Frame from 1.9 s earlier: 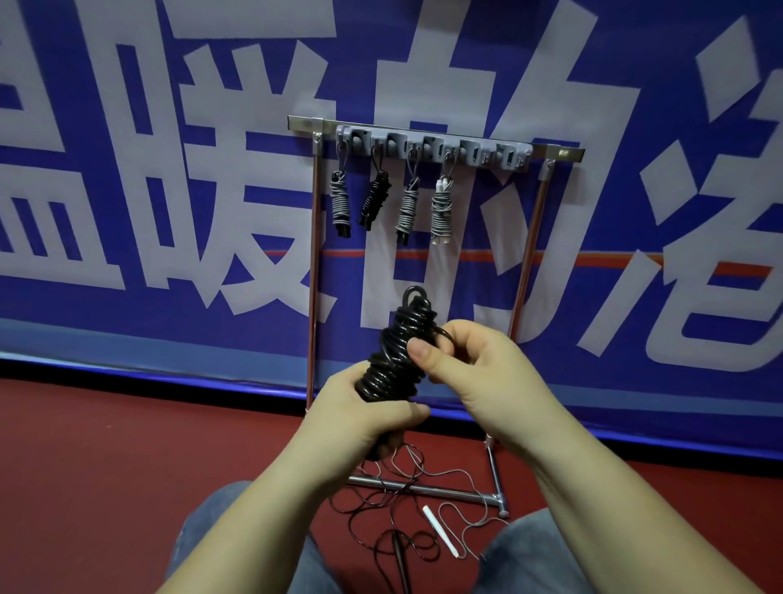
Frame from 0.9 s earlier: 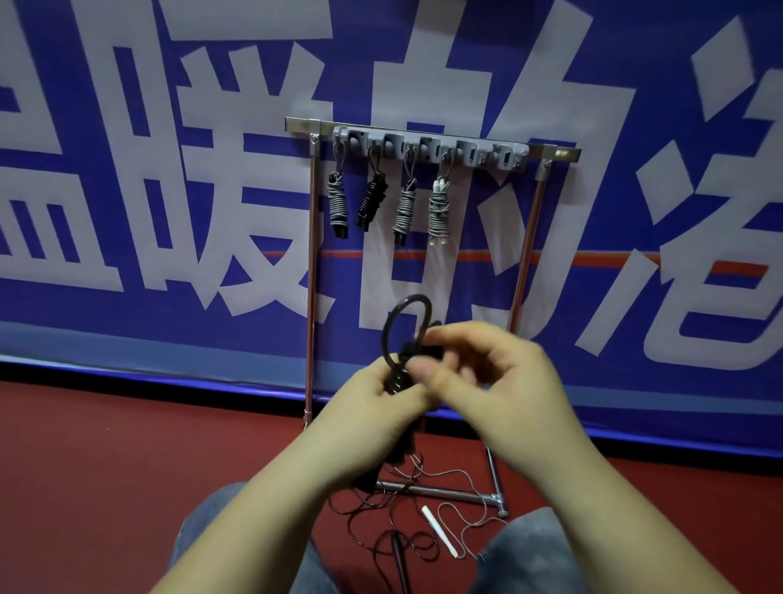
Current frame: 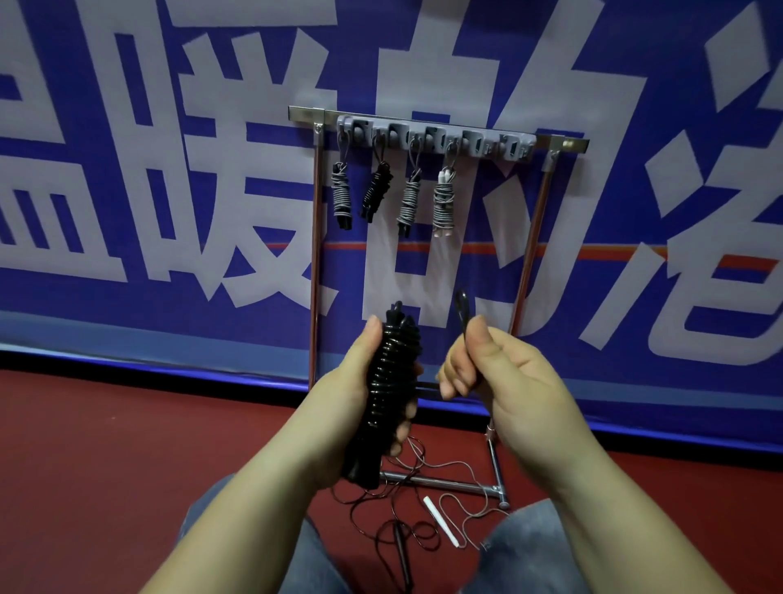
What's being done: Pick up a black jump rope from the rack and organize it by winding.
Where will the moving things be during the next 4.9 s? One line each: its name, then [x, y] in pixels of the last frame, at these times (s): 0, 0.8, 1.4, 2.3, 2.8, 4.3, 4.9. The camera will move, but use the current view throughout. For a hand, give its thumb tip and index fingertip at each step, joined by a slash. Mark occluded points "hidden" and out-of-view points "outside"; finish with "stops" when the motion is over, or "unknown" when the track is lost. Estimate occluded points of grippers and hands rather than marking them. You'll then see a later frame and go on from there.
black jump rope: [384, 394] [399, 411] [399, 412] [381, 435] [385, 416] [396, 411] [393, 404]
left hand: [385, 306]/[432, 373] [411, 344]/[456, 375] [420, 348]/[458, 373] [440, 382]/[466, 412] [429, 363]/[459, 400] [421, 337]/[447, 355] [415, 332]/[439, 361]
right hand: [472, 315]/[467, 386] [466, 293]/[495, 359] [411, 347]/[411, 328] [415, 390]/[441, 375] [441, 347]/[452, 355] [422, 333]/[406, 271] [432, 331]/[434, 296]

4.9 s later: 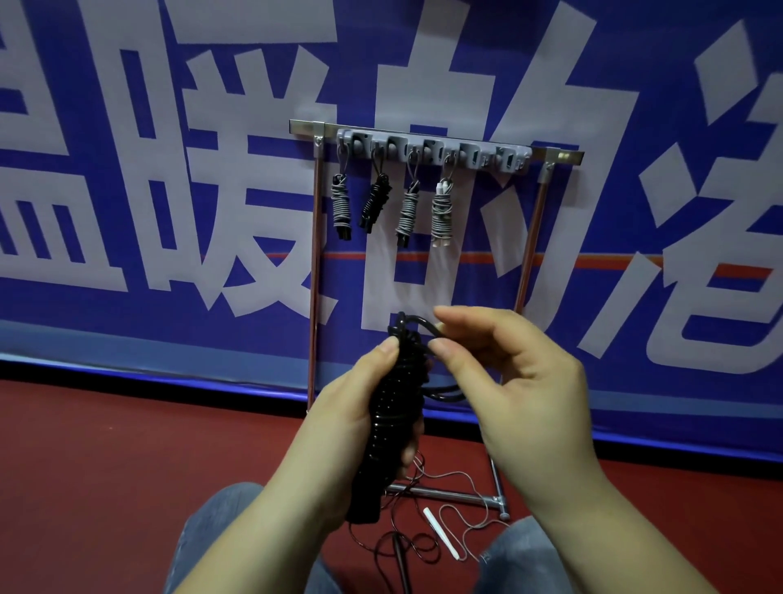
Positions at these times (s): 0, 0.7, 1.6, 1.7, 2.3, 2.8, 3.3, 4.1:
black jump rope: [391, 414] [388, 417] [446, 406] [461, 390] [480, 279] [480, 213] [476, 224] [482, 217]
left hand: [413, 343]/[437, 370] [427, 359]/[431, 394] [475, 352]/[469, 339] [475, 327]/[470, 339] [500, 218]/[501, 225] [492, 156]/[497, 163] [482, 182]/[486, 182] [381, 389]/[385, 382]
right hand: [429, 341]/[431, 308] [419, 345]/[415, 314] [460, 273]/[457, 306] [461, 270]/[458, 299] [499, 213]/[491, 210] [496, 156]/[494, 155] [488, 176]/[488, 176] [402, 396]/[404, 393]

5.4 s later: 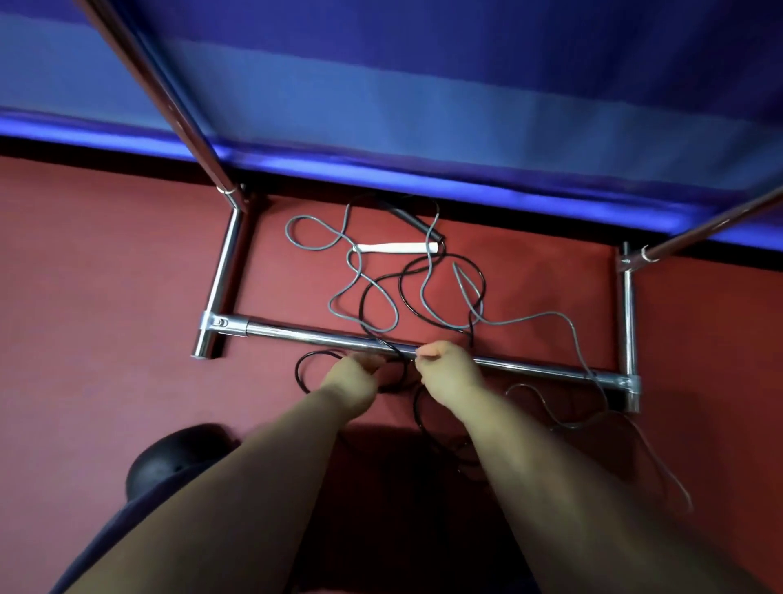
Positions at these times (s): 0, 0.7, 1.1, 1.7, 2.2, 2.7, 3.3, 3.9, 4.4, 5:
left hand: [388, 378]/[399, 371] [417, 374]/[418, 359] [498, 573]/outside unknown
right hand: [415, 359]/[410, 355] [422, 376]/[402, 347] [532, 479]/[506, 446] unknown

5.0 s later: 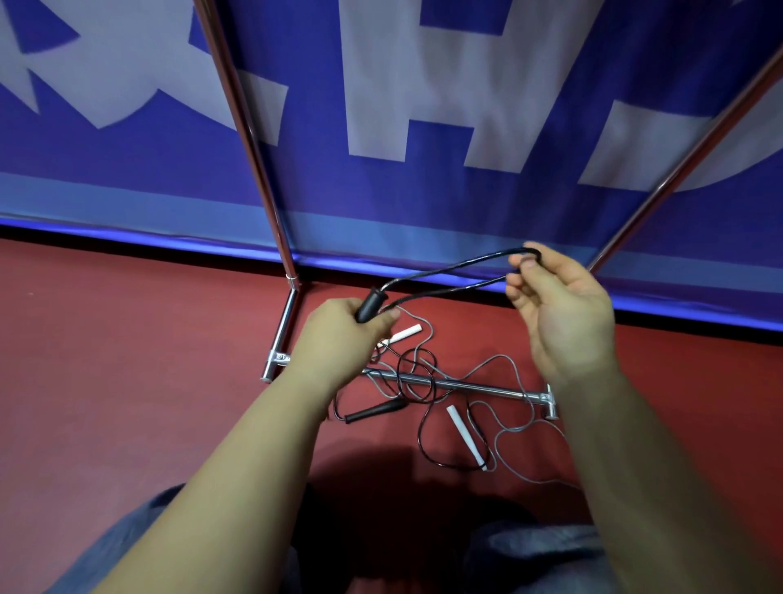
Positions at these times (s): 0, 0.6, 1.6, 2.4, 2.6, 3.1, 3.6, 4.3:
black jump rope with thick handles: [372, 311] [361, 346] [360, 340] [360, 347] [365, 347] [381, 337] [360, 343] [349, 336]
left hand: [398, 308]/[386, 334] [397, 272]/[406, 297] [383, 266]/[398, 278] [413, 294]/[416, 316] [409, 293]/[420, 316] [429, 320]/[426, 341] [410, 289]/[428, 287] [369, 256]/[380, 274]
right hand: [519, 260]/[526, 244] [392, 346]/[417, 322] [422, 333]/[431, 358] [396, 355]/[395, 343] [418, 341]/[425, 351] [466, 261]/[443, 267] [426, 321]/[425, 340] [412, 350]/[396, 373]

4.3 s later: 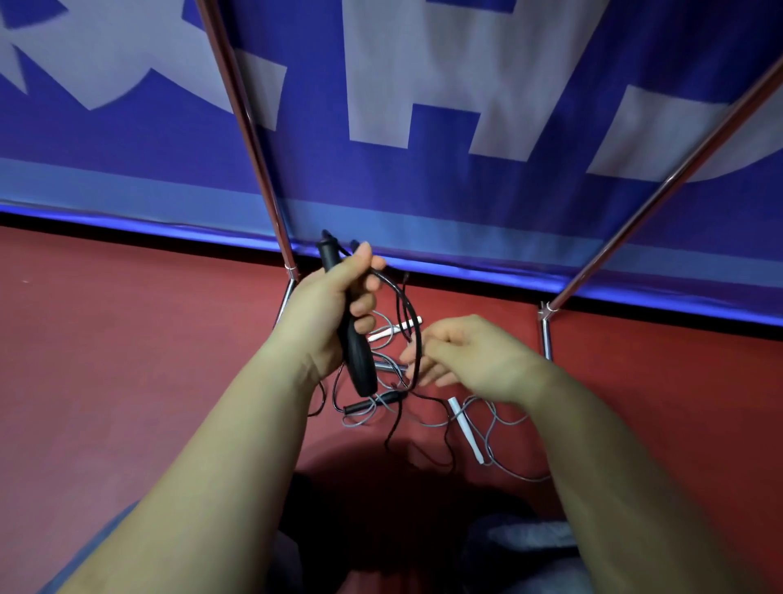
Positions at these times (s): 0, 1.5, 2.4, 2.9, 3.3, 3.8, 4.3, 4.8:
black jump rope with thick handles: [350, 328] [374, 358] [368, 346] [373, 342] [362, 339] [369, 350] [361, 342] [375, 351]
left hand: [371, 245]/[383, 264] [440, 311]/[424, 339] [414, 279]/[423, 302] [443, 321]/[439, 318] [404, 274]/[419, 301] [438, 305]/[427, 324] [406, 281]/[412, 298] [441, 329]/[416, 345]
right hand: [414, 343]/[398, 366] [453, 277]/[437, 297] [414, 334]/[425, 327] [459, 268]/[447, 300] [396, 375]/[395, 362] [450, 279]/[444, 296] [396, 364]/[397, 355] [461, 270]/[452, 282]

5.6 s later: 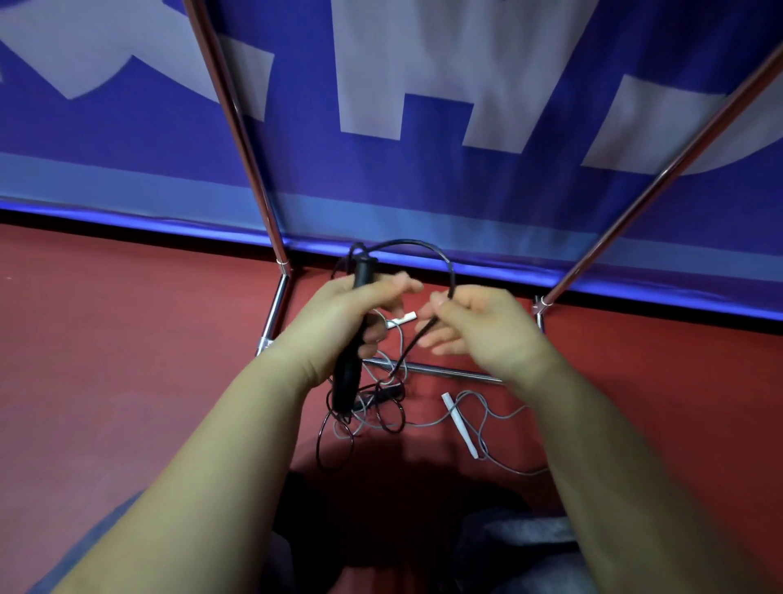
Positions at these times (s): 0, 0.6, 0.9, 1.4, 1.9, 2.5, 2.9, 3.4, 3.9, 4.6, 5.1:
black jump rope with thick handles: [354, 343] [355, 345] [354, 341] [358, 347] [361, 348] [362, 347] [362, 348] [357, 337] [385, 362] outside hidden
left hand: [410, 287]/[423, 293] [401, 288]/[407, 306] [401, 286]/[420, 289] [408, 298]/[415, 321] [416, 306]/[430, 312] [410, 311]/[432, 302] [413, 313]/[420, 318] [398, 262]/[401, 289] [445, 355]/[411, 369] outside unknown
right hand: [426, 296]/[418, 317] [397, 321]/[398, 324] [414, 305]/[420, 319] [422, 297]/[418, 296] [408, 323]/[405, 326] [404, 315]/[414, 318] [456, 262]/[458, 276] [404, 309]/[395, 326] [489, 269]/[476, 279] [604, 469]/[599, 519] unknown

